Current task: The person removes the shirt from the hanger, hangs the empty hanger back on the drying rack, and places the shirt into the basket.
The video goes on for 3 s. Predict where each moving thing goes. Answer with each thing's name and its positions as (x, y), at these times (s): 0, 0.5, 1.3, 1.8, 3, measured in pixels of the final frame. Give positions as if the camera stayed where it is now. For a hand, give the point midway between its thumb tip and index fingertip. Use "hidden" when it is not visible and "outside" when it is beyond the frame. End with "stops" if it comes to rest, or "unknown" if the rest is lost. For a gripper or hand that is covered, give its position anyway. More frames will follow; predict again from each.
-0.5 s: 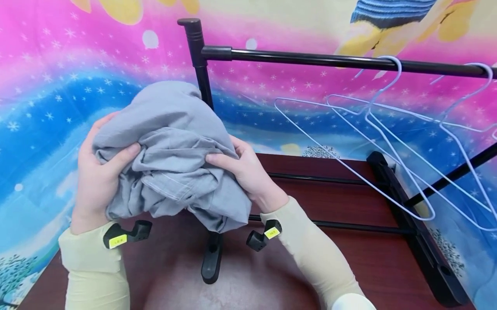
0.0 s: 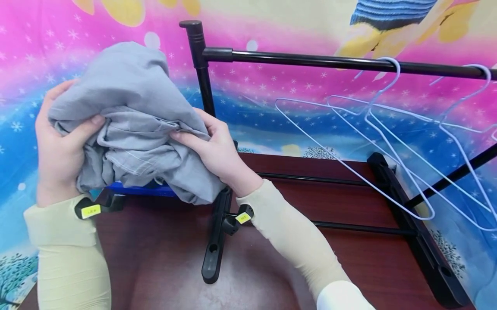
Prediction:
gray shirt: (130, 122) (126, 118) (155, 148) (161, 154) (166, 151)
left hand: (93, 100) (91, 96) (130, 125) (134, 137) (153, 140)
right hand: (175, 122) (165, 111) (187, 133) (189, 141) (178, 154)

